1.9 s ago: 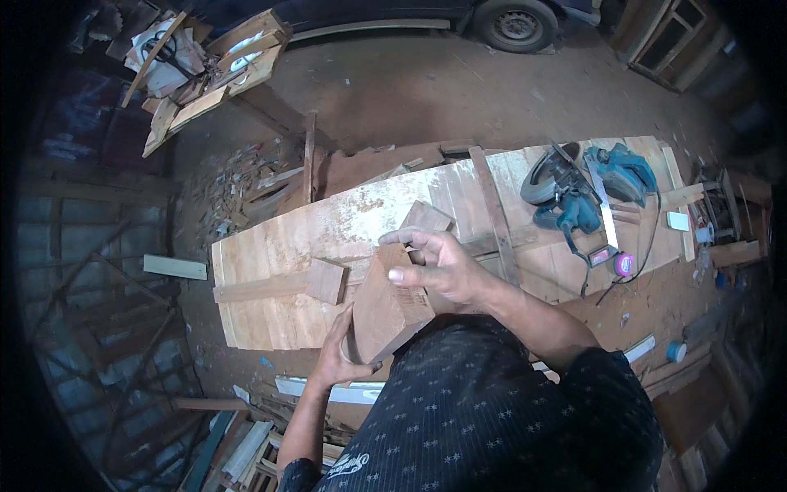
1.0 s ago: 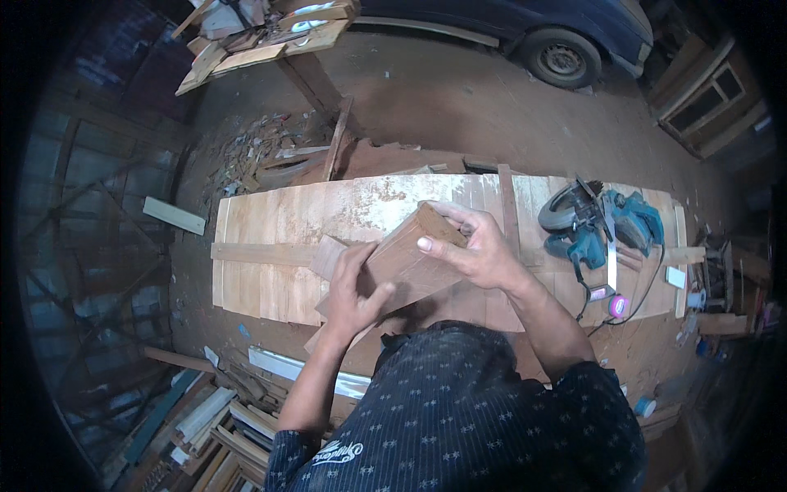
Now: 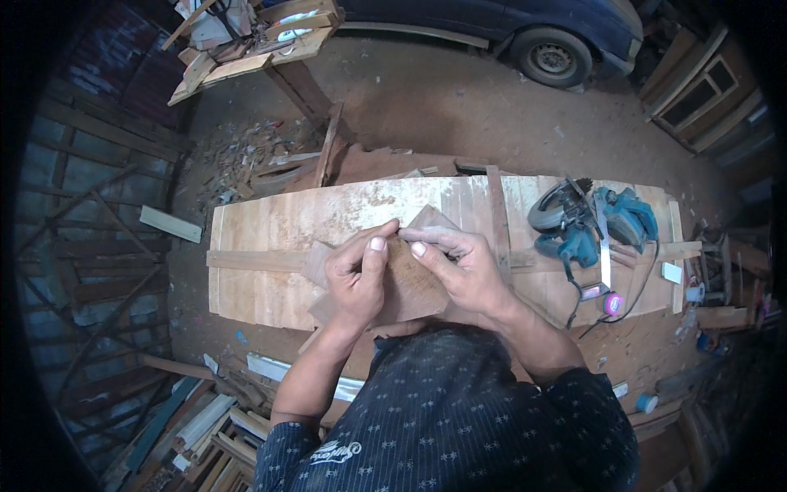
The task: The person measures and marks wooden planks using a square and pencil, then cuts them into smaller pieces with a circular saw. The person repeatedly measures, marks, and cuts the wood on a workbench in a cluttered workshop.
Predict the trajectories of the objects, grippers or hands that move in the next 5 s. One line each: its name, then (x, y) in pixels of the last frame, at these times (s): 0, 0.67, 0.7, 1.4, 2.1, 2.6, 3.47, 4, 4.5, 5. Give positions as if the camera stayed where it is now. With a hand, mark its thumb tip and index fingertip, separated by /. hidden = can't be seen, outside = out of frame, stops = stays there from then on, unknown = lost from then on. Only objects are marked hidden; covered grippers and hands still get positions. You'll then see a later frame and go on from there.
shorter wooden plank: (406, 283) (399, 275) (401, 276) (291, 244) (283, 241) stops
long wooden plank: (430, 221) (430, 221) (430, 221) (430, 221) (430, 221) (430, 221) (430, 221) (389, 268) (391, 271) (373, 264)
small square wooden block: (317, 262) (317, 262) (317, 262) (317, 262) (327, 218) (263, 56) (246, 50) stops
left hand: (379, 239)/(392, 225) (392, 284)/(372, 268) (392, 285)/(371, 270) (300, 227)/(283, 222) (342, 238)/(320, 211) (272, 61)/(262, 51) (257, 63)/(238, 55) (398, 288)/(375, 264) (370, 302)/(362, 299) (375, 278)/(355, 276)
right hand: (417, 249)/(403, 233) (438, 268)/(435, 232) (443, 263)/(440, 230) (452, 267)/(455, 259) (431, 250)/(434, 243) (435, 239)/(436, 235) (436, 243)/(442, 236) (436, 249)/(461, 230) (441, 238)/(447, 222) (487, 261)/(500, 242)

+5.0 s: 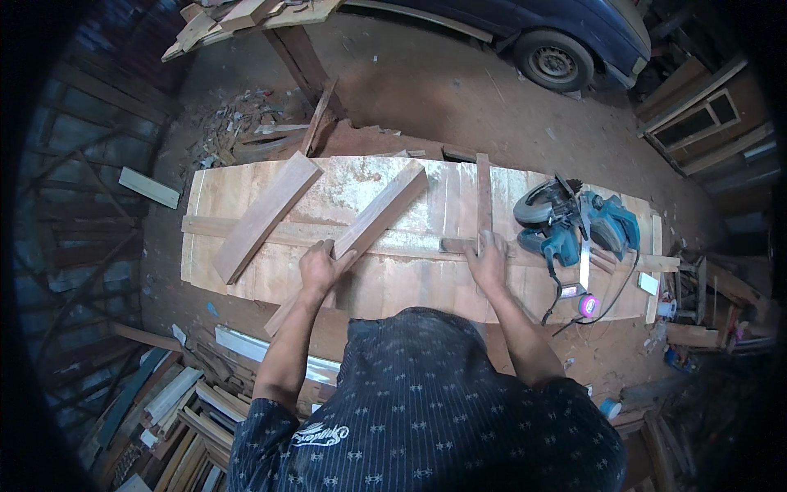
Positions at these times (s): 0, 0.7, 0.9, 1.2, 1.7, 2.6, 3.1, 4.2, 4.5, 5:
shorter wooden plank: (267, 216) (267, 216) (267, 216) (267, 216) (313, 228) (330, 283) (330, 283) hidden hidden hidden
long wooden plank: (357, 240) (334, 224) (296, 196) (290, 173) (322, 201) (356, 220) (355, 227) (348, 235) (342, 236) (358, 220)
teal circular saw: (550, 223) (550, 223) (550, 223) (550, 223) (550, 223) (550, 223) (550, 223) (552, 215) (557, 216) (505, 204)
left hand: (354, 255)/(334, 251) (337, 257)/(310, 216) (300, 228)/(279, 188) (283, 181)/(268, 175) (317, 206)/(297, 210) (367, 247)/(332, 213) (372, 240)/(334, 212) (360, 226)/(331, 218) stops
right hand: (468, 249)/(483, 232) (476, 269)/(492, 248) (477, 272)/(493, 248) (479, 274)/(498, 251) (477, 274)/(494, 255) (502, 264)/(510, 247) (494, 272)/(504, 256) (542, 248)/(537, 248) (541, 245)/(547, 235) (527, 215)/(527, 207)

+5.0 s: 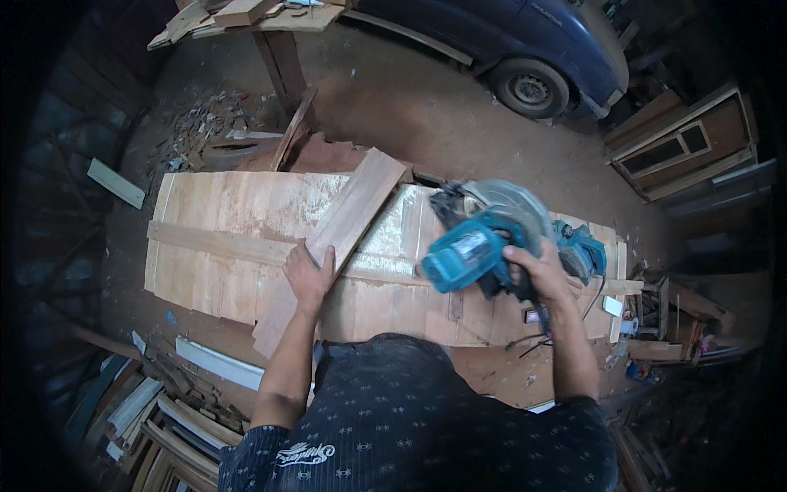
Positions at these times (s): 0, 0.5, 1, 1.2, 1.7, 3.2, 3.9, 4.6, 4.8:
long wooden plank: (332, 244) (328, 248) (324, 257) (325, 263) (323, 268) stops
teal circular saw: (489, 240) (403, 237) (392, 236) (391, 239) (391, 239) stops
left hand: (330, 248)/(301, 238) (333, 250)/(302, 243) (338, 248)/(305, 241) (353, 236)/(319, 221) (356, 234)/(319, 221) (356, 235)/(321, 223) (346, 274)/(306, 245) (350, 276)/(309, 249) (352, 277)/(310, 249)
right hand: (507, 249)/(506, 240) (415, 265)/(413, 247) (417, 260)/(414, 243) (419, 259)/(417, 244) (419, 254)/(414, 234) (415, 252)/(413, 241) (419, 252)/(412, 235) (415, 250)/(408, 231) (414, 250)/(407, 232)

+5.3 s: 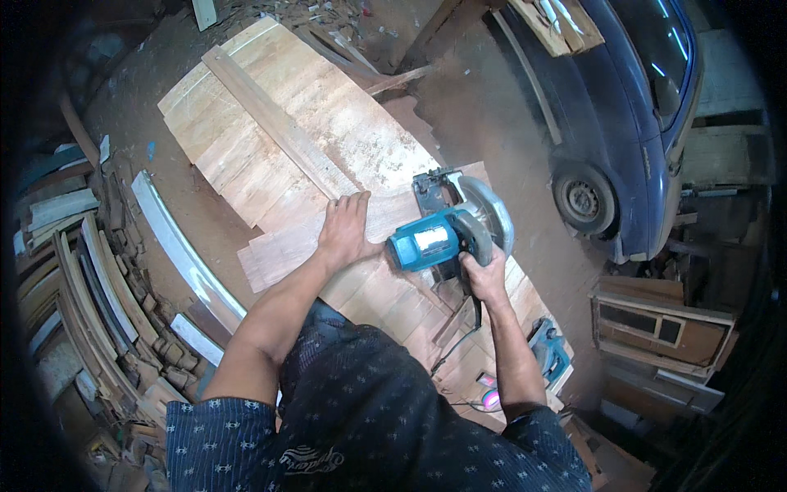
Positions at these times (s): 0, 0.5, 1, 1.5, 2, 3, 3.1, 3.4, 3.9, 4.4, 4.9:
long wooden plank: (366, 224) (366, 228) (366, 232) (366, 230) (363, 230) (375, 241) (383, 241) (370, 237) (361, 241) (384, 233) (417, 269)
teal circular saw: (451, 226) (450, 225) (453, 224) (453, 222) (447, 210) (470, 221) (479, 229) (495, 263) (533, 338) (510, 335) (547, 350)
left hand: (381, 244)/(364, 192) (382, 246)/(366, 195) (383, 248)/(365, 195) (385, 246)/(365, 193) (384, 248)/(366, 195) (381, 259)/(368, 216) (382, 260)/(368, 217) (365, 269)/(348, 218) (361, 272)/(346, 218) (361, 268)/(353, 214) (362, 296)/(369, 235)
right hand: (461, 256)/(463, 242) (464, 255)/(466, 245) (466, 257)/(467, 244) (466, 256)/(466, 243) (460, 239)/(461, 229) (448, 233)/(447, 215) (445, 228)/(445, 209) (486, 288)/(492, 262) (510, 336)/(511, 333) (473, 342)/(472, 341) (486, 253)/(482, 238)

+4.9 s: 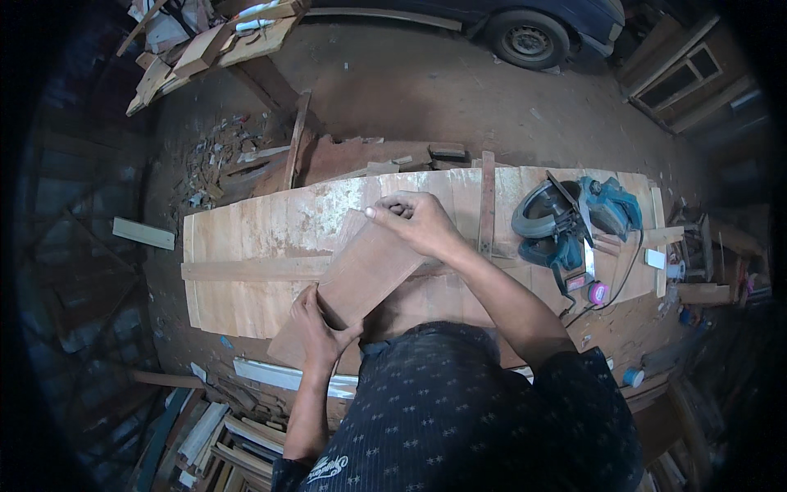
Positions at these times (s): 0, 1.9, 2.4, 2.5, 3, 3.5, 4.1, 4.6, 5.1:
long wooden plank: (357, 277) (344, 265) (350, 259) (346, 260) (343, 265) (343, 269) stops
teal circular saw: (552, 224) (559, 220) (578, 206) (544, 191) (434, 215) (436, 210) (433, 212) (433, 209) (429, 206)
left hand: (359, 322)/(314, 285) (370, 273)/(332, 239) (380, 252)/(339, 222) (377, 246)/(336, 223) (375, 224)/(341, 225) (374, 223)/(342, 224) (375, 228)/(341, 224) (368, 267)/(328, 241) (366, 267)/(328, 240)
right hand: (370, 222)/(380, 206) (528, 256)/(531, 253) (554, 219)/(563, 203) (540, 209)/(543, 198) (433, 241)/(431, 225) (436, 242)/(432, 224) (434, 242)/(428, 224) (432, 239)/(428, 223) (432, 236)/(427, 223)

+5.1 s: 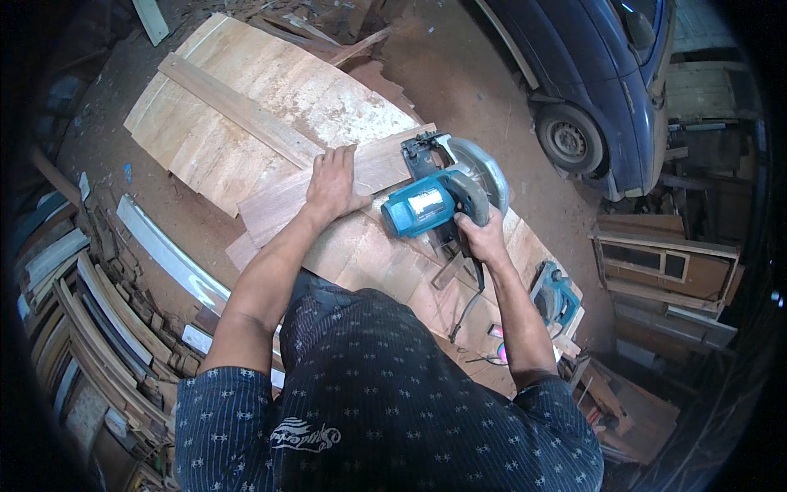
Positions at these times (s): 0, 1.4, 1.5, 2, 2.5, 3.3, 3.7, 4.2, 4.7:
long wooden plank: (337, 183) (334, 186) (335, 186) (333, 187) (333, 186) (340, 184) (332, 197) (334, 192) (403, 248)
teal circular saw: (445, 189) (436, 167) (436, 165) (430, 158) (430, 156) (434, 129) (488, 207) (526, 277) (579, 283)
left hand: (364, 196)/(351, 145) (364, 198)/(351, 147) (365, 197)/(351, 148) (365, 195)/(351, 148) (364, 198)/(353, 148) (364, 200)/(347, 151) (340, 220)/(319, 168) (341, 202)/(315, 175) (332, 261)/(314, 215)
right hand: (457, 217)/(456, 204) (447, 193)/(449, 183) (445, 190)/(447, 179) (443, 184)/(444, 172) (441, 181)/(442, 170) (419, 147)/(422, 137) (489, 224)/(496, 207) (494, 276)/(494, 276) (496, 234)/(462, 213)

